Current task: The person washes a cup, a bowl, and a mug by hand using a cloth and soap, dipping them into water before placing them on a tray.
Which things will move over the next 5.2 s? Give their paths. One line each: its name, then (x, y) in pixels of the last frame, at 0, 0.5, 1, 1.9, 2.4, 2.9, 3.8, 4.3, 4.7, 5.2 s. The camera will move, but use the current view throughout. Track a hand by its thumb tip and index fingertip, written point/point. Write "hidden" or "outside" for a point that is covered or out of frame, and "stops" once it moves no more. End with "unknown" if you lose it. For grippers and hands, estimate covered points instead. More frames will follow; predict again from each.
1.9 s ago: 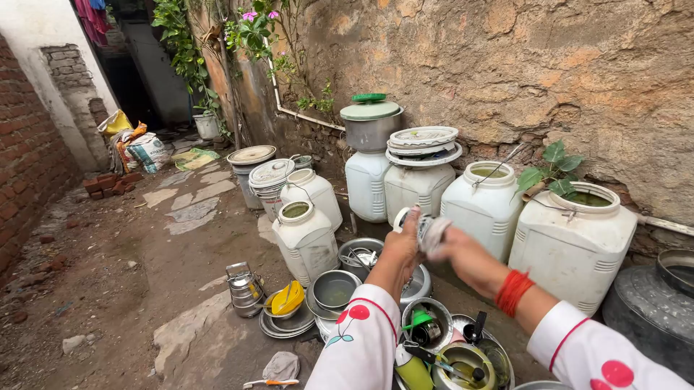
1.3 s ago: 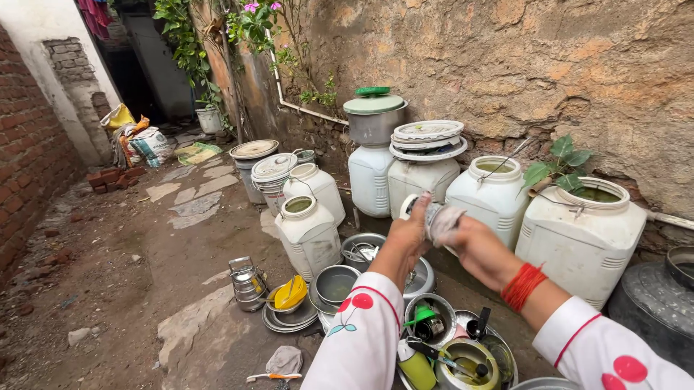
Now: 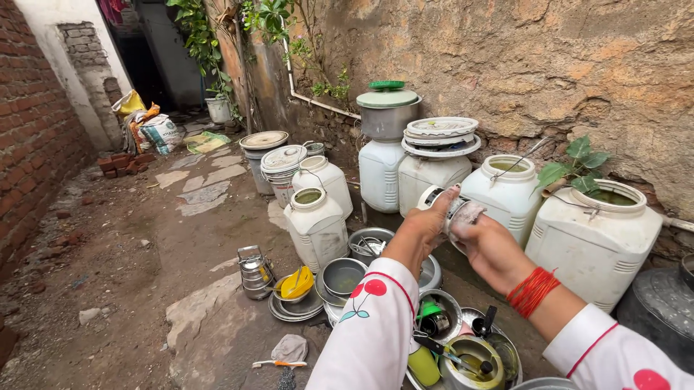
white cup with black stripes: (442, 207) (440, 210) (450, 230) (467, 290) (470, 294) (475, 292) (493, 287) outside outside outside
pinkish washing cloth: (467, 218) (467, 215) (474, 241) (498, 293) (501, 307) (507, 313) (509, 311) outside outside (554, 371)
left hand: (456, 188)/(451, 213) (445, 188)/(454, 213) (467, 215)/(459, 236) (464, 281)/(461, 285) (463, 286)/(456, 286) (474, 290)/(459, 283) (473, 282)/(472, 277) outside outside (535, 359)/(531, 358)
right hand: (457, 224)/(448, 211) (459, 232)/(447, 220) (468, 254)/(455, 247) (478, 292)/(475, 296) (485, 296)/(484, 302) (496, 293)/(487, 295) (508, 281)/(499, 282) (599, 387)/outside outside (552, 365)/(548, 367)

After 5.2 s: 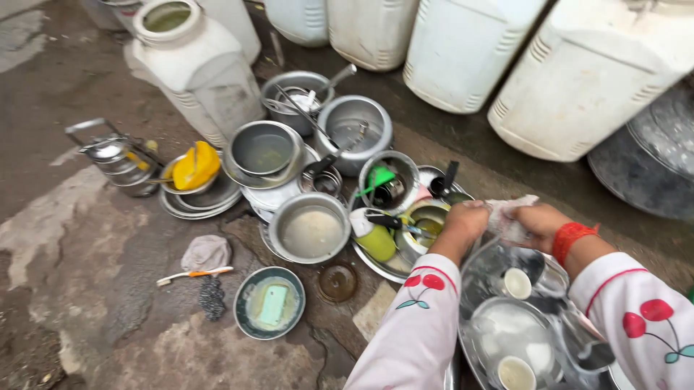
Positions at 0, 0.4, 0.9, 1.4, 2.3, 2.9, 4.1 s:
pinkish washing cloth: (507, 217) (428, 188) (381, 205) (368, 203) (345, 198) (292, 244) (264, 286)
white mug: (361, 221) (361, 221) (358, 215) (355, 214) (338, 226) (257, 254) (217, 266)
steel spoon: hidden hidden hidden hidden (320, 192) (295, 215) (296, 225)
left hand: (490, 207)/(482, 205) (398, 193)/(395, 188) (359, 228)/(358, 216) (373, 230)/(366, 220) (324, 218)/(327, 228) (265, 256)/(243, 253) (225, 265)/(215, 269)
right hand: (508, 211)/(501, 213) (427, 184)/(423, 184) (383, 209)/(383, 202) (371, 209)/(373, 199) (345, 199)/(343, 195) (297, 247)/(298, 233) (274, 289)/(262, 290)

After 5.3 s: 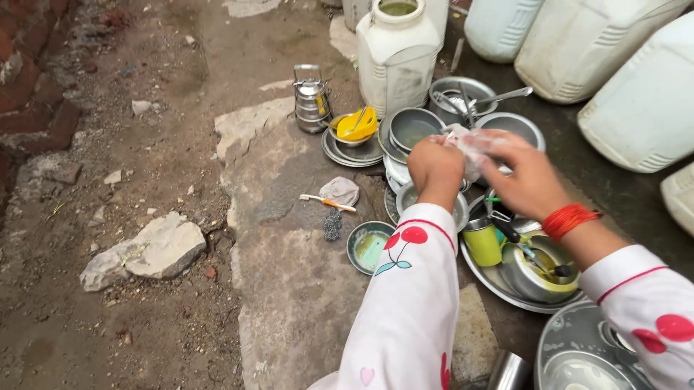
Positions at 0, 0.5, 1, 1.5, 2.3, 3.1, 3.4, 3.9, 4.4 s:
pinkish washing cloth: (468, 147) (545, 151) (604, 177) (590, 196) (588, 236) (561, 198) (577, 200) (555, 204) (555, 205)
white mug: (453, 149) (516, 149) (571, 179) (566, 184) (576, 209) (537, 194) (548, 194) (535, 198) (533, 199)
left hand: (454, 142)/(450, 145) (508, 157)/(507, 154) (557, 182)/(550, 178) (556, 193)/(552, 184) (553, 196)/(549, 191) (532, 189)/(523, 196) stops
right hand: (482, 157)/(469, 142) (549, 162)/(542, 149) (616, 185)/(609, 174) (611, 207)/(598, 183) (606, 214)/(579, 210) (570, 216)/(573, 200) (574, 210)/(583, 196) (561, 219)/(559, 204) (561, 215)/(562, 195)

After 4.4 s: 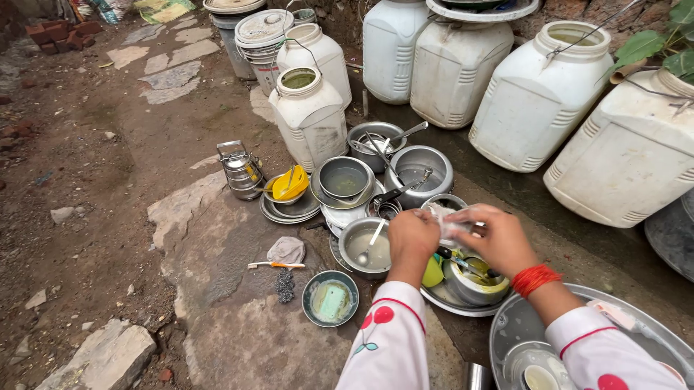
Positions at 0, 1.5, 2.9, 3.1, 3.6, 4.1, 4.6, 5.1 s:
pinkish washing cloth: (448, 224) (472, 197) (469, 202) (473, 202) (463, 202) stops
white mug: (435, 221) (472, 223) (442, 202) (449, 205) (444, 205) (442, 211) stops
left hand: (432, 217)/(428, 220) (450, 214)/(449, 210) (427, 207)/(425, 209) (433, 209)/(428, 212) (425, 208)/(421, 212) (431, 207)/(425, 212) (433, 210)/(426, 215) (433, 212)/(425, 215)
right hand: (454, 232)/(451, 215) (488, 205)/(477, 201) (481, 205)/(475, 193) (484, 204)/(475, 192) (469, 197)/(463, 188) (466, 206)/(462, 197) (469, 210)/(469, 199) (473, 211)/(470, 200)

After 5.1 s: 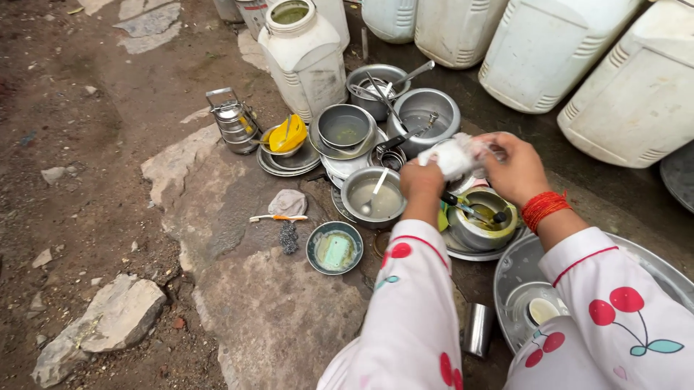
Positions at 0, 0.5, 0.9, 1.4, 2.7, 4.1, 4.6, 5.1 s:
pinkish washing cloth: (472, 149) (477, 159) (479, 155) (493, 140) (474, 161) (459, 149) (449, 170) (480, 195)
white mug: (447, 159) (445, 158) (449, 159) (467, 158) (446, 170) (435, 160) (433, 169) (471, 174)
left hand: (437, 158)/(429, 162) (431, 153)/(426, 158) (434, 155)/(432, 160) (447, 151)/(445, 155) (426, 163)/(426, 166) (426, 156)/(415, 158) (421, 167)/(422, 164) (440, 165)/(448, 155)
right hand: (481, 154)/(478, 143) (480, 162)/(476, 152) (487, 157)/(482, 145) (493, 143)/(494, 131) (474, 160)/(476, 150) (474, 156)/(470, 142) (452, 171)/(446, 160) (485, 157)/(469, 161)

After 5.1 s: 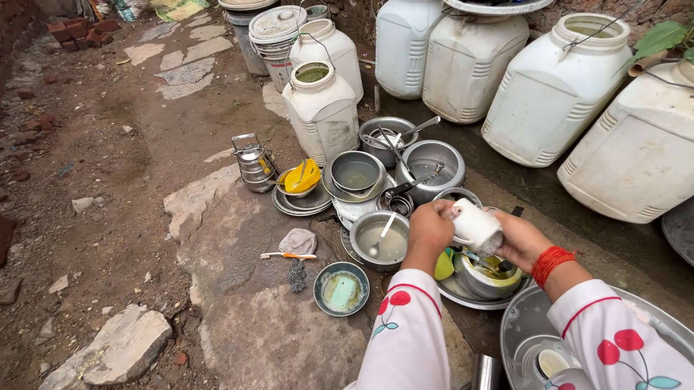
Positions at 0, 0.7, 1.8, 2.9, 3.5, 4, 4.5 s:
pinkish washing cloth: (485, 245) (483, 214) (489, 208) (494, 216) (495, 198) (474, 206) (473, 202)
white mug: (475, 225) (460, 202) (469, 203) (493, 193) (472, 174) (449, 195) (447, 194)
left hand: (447, 215)/(453, 206) (441, 206)/(438, 203) (452, 204)/(456, 207) (465, 194)/(470, 197) (459, 195)/(459, 192) (471, 185)/(436, 198) (469, 184)/(433, 201)
right hand: (488, 210)/(473, 213) (494, 201)/(482, 196) (490, 215)/(493, 195) (507, 190)/(498, 172) (508, 180)/(492, 176) (474, 215)/(466, 205) (467, 222)/(455, 216)

